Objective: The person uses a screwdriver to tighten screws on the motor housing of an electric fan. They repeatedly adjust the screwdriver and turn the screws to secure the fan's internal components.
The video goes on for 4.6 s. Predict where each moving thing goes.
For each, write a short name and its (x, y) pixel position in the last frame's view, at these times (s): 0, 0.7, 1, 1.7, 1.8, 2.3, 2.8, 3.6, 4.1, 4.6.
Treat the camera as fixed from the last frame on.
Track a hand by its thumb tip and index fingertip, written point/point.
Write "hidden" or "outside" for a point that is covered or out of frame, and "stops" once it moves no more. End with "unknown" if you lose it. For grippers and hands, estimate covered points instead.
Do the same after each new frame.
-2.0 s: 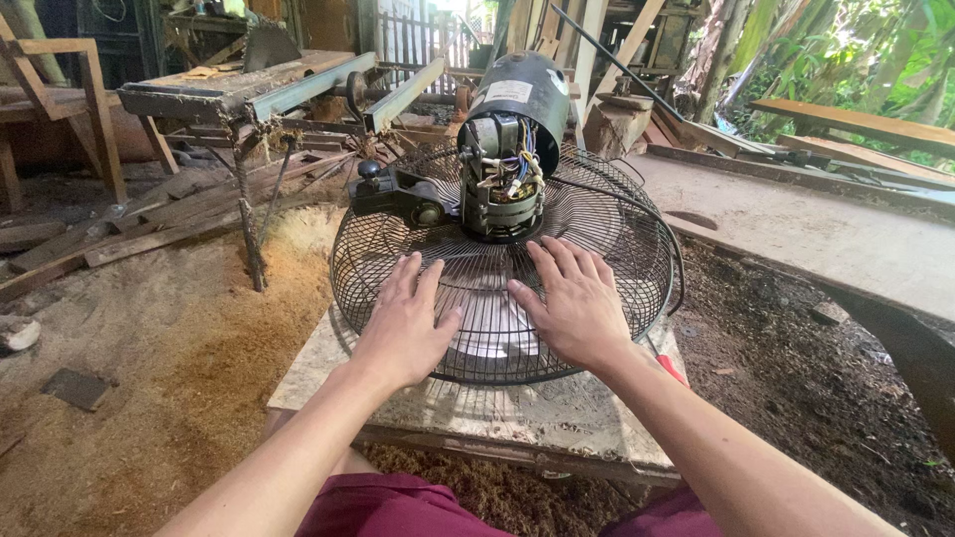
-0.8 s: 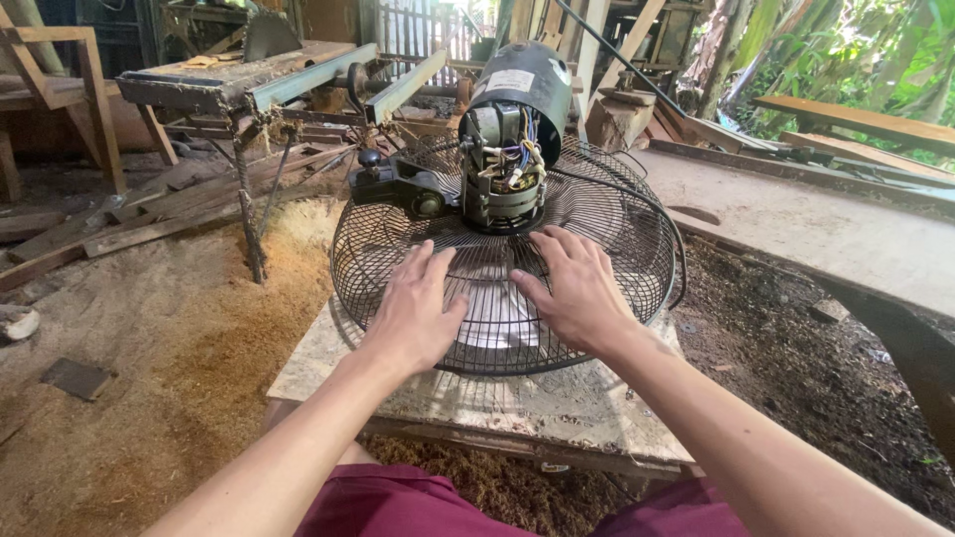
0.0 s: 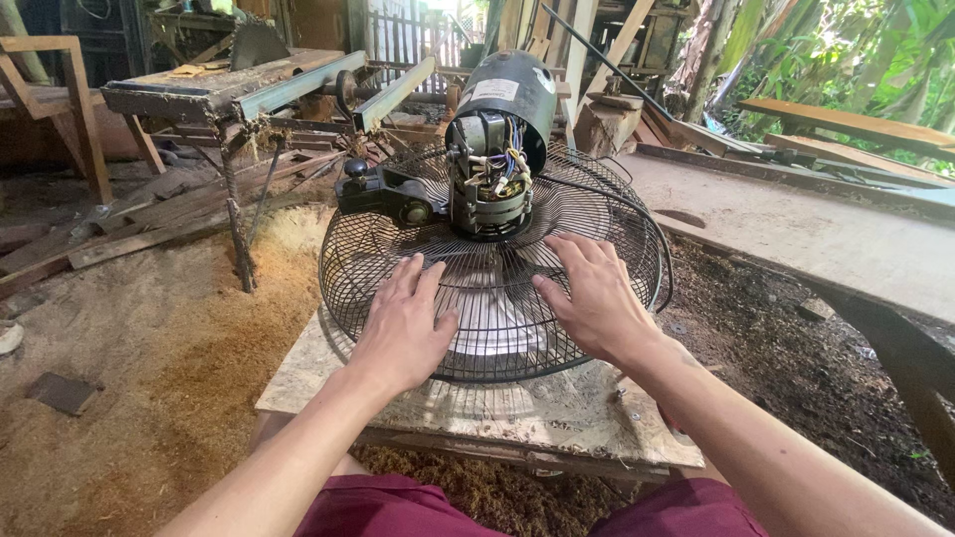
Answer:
red and black screwdriver: (664, 379) (664, 379) (664, 379) (664, 379) (664, 379) (678, 391) (702, 317) (533, 245) (474, 182) (370, 129)
left hand: (452, 310)/(431, 260) (450, 309)/(430, 261) (449, 309)/(431, 264) (447, 310)/(428, 263) (447, 309)/(430, 264) (448, 310)/(430, 264) (447, 311)/(429, 265) (449, 310)/(431, 263) (450, 311)/(434, 265) (449, 289)/(433, 247)
right hand: (534, 279)/(553, 236) (567, 271)/(574, 251) (615, 276)/(618, 262) (675, 327)/(670, 328) (665, 348)/(677, 364) (654, 362)/(676, 384) (684, 326)/(689, 358) (535, 261)/(544, 261) (532, 242)/(542, 232) (516, 226)/(535, 207)

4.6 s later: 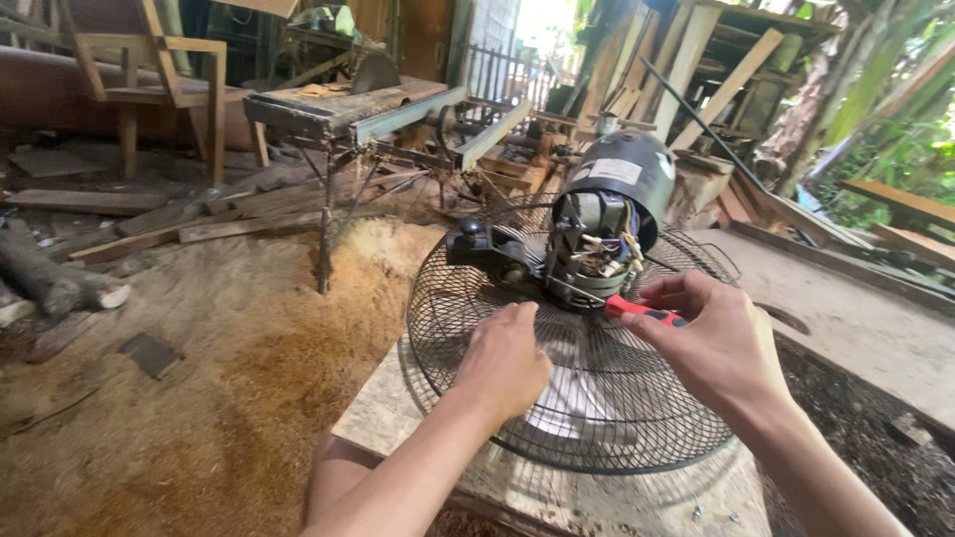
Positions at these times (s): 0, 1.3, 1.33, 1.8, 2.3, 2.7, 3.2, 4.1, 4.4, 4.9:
red and black screwdriver: (624, 307) (643, 194) (644, 193) (626, 169) (600, 170) (604, 170) (604, 171) stops
left hand: (536, 354)/(525, 307) (562, 283)/(558, 269) (563, 284)/(559, 270) (560, 268)/(557, 260) stops
right hand: (626, 315)/(647, 296) (618, 194)/(645, 188) (619, 191)/(641, 186) (601, 148)/(614, 135) (570, 156)/(589, 133) (574, 154)/(589, 136) (577, 151)/(586, 134) (574, 164)/(592, 145) (581, 157)/(598, 145) (587, 161)/(598, 153)

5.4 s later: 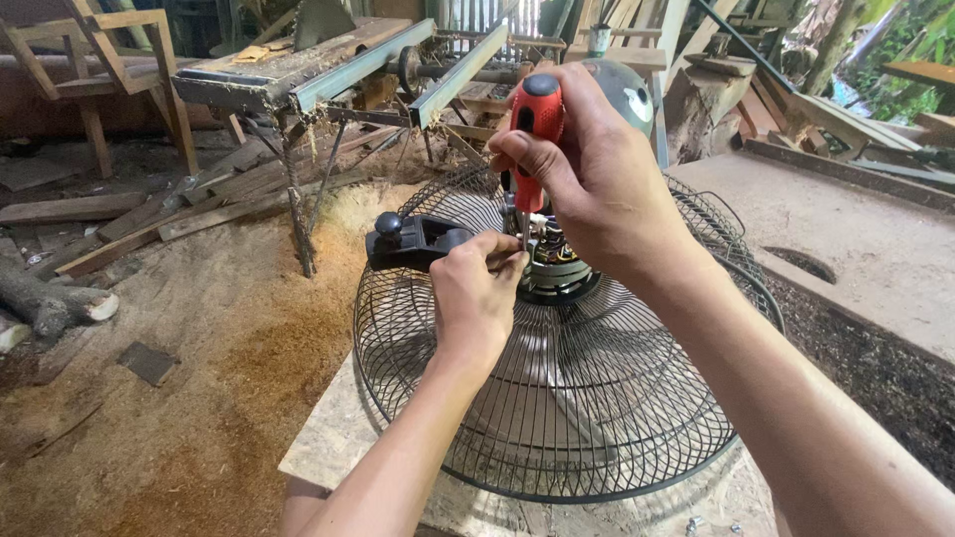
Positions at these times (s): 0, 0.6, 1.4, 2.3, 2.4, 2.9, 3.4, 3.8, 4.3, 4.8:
red and black screwdriver: (531, 164) (530, 139) (522, 149) (522, 153) (527, 151) (522, 150) (527, 159) (518, 156) (504, 169) (490, 164)
right hand: (515, 136)/(525, 108) (473, 116)/(514, 122) (468, 115)/(490, 108) (468, 103)/(495, 140) (471, 116)/(501, 148) (460, 91)/(493, 114) (482, 92)/(515, 146) (464, 90)/(497, 110) (465, 116)/(481, 129) (462, 130)/(451, 124)

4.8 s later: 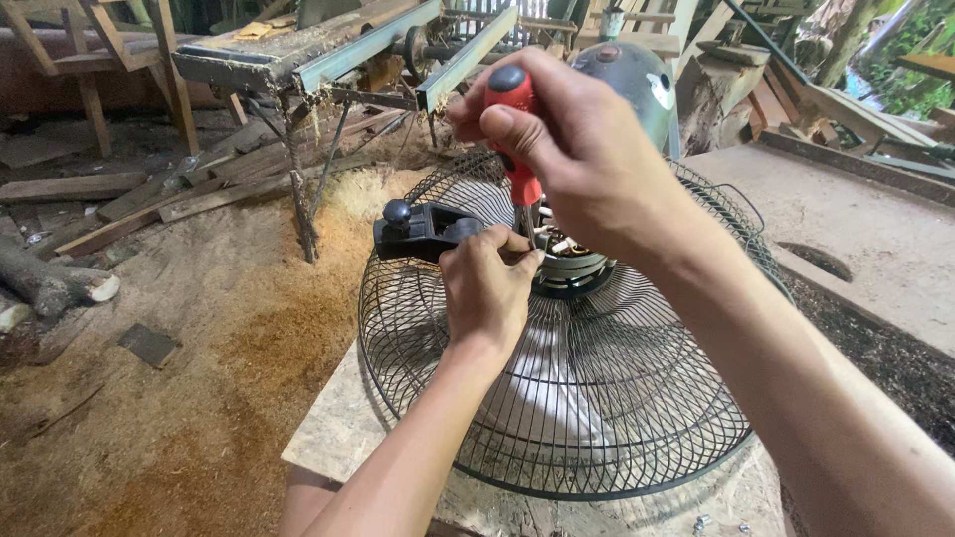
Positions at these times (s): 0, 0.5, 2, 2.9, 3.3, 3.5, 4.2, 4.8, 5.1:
red and black screwdriver: (518, 154) (537, 150) (563, 154) (572, 166) (579, 166) (575, 169) (574, 163) (570, 168) (568, 171)
left hand: (538, 248)/(531, 248) (539, 246)/(535, 237) (559, 195)/(556, 170) (566, 196)/(563, 176) (576, 201)/(568, 179) (577, 202)/(566, 176) (586, 193)/(575, 174) (569, 191)/(577, 159) (578, 188)/(571, 162)
right hand: (491, 117)/(477, 111) (526, 130)/(547, 95) (562, 163)/(572, 113) (576, 171)/(592, 122) (590, 166)/(596, 111) (583, 172)/(598, 118) (574, 158)/(588, 110) (569, 174)/(569, 103) (561, 174)/(576, 119)

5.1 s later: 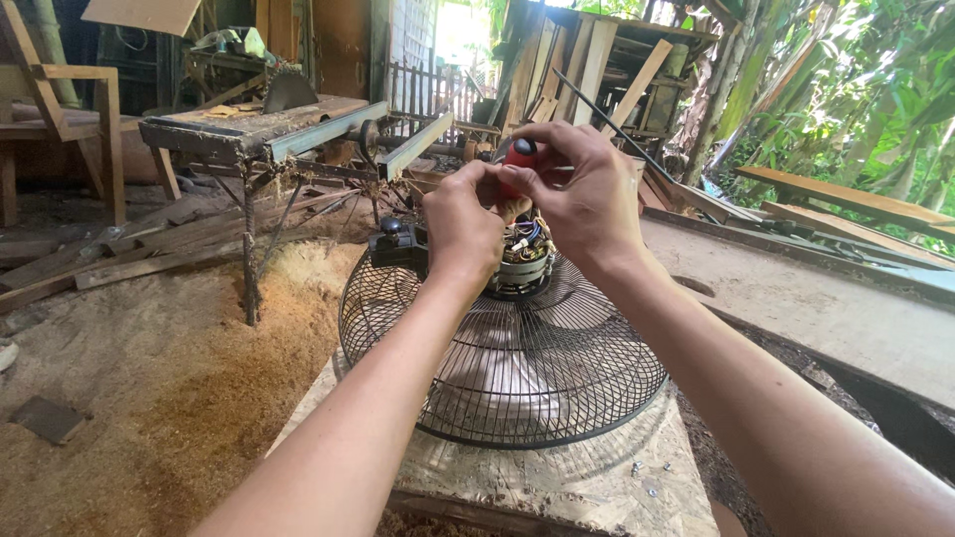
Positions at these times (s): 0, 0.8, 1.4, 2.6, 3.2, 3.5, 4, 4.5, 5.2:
right hand: (510, 174)/(518, 140) (527, 171)/(518, 132) (521, 169)/(518, 127) (525, 165)/(517, 136) (522, 165)/(528, 136) (527, 169)/(523, 131) (527, 174)/(527, 139) (530, 170)/(529, 140) (524, 181)/(520, 132)

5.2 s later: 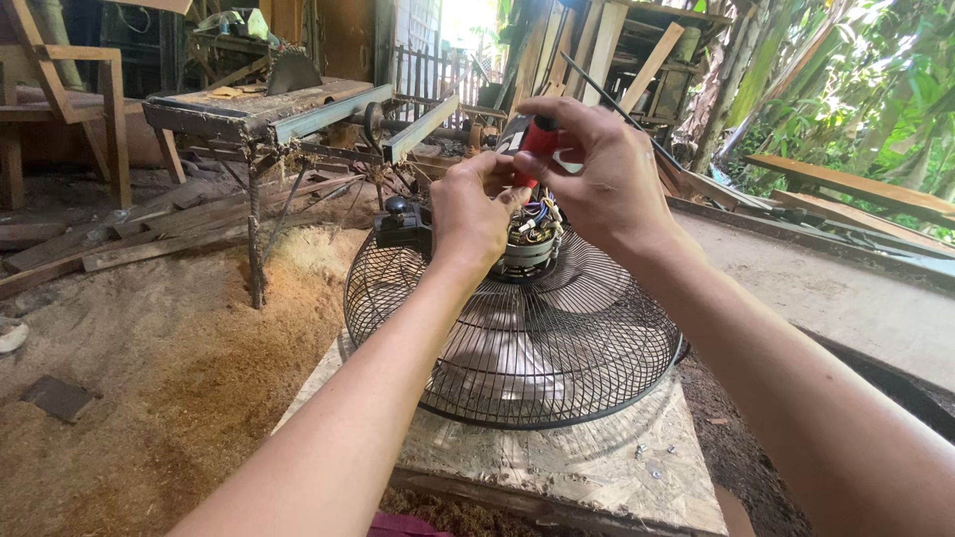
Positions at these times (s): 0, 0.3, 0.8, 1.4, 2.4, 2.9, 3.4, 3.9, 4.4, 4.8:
red and black screwdriver: (533, 155) (529, 157) (533, 158) (534, 166) (528, 167) (529, 165) (530, 170) (531, 173) (531, 172) (534, 179)
left hand: (526, 194)/(524, 170) (529, 188)/(527, 167) (528, 196)/(519, 176) (527, 199)/(524, 179) (522, 201)/(516, 170) (525, 199)/(527, 172) (525, 203)/(524, 180) (525, 208)/(525, 183) (522, 209)/(520, 187) (523, 212)/(521, 197)
right hand: (529, 163)/(525, 112) (541, 162)/(511, 111) (522, 164)/(527, 120) (528, 157)/(525, 117) (531, 162)/(511, 117) (545, 167)/(519, 120) (539, 175)/(515, 124) (538, 168)/(524, 120) (540, 173)/(526, 117) (533, 171)/(533, 133)

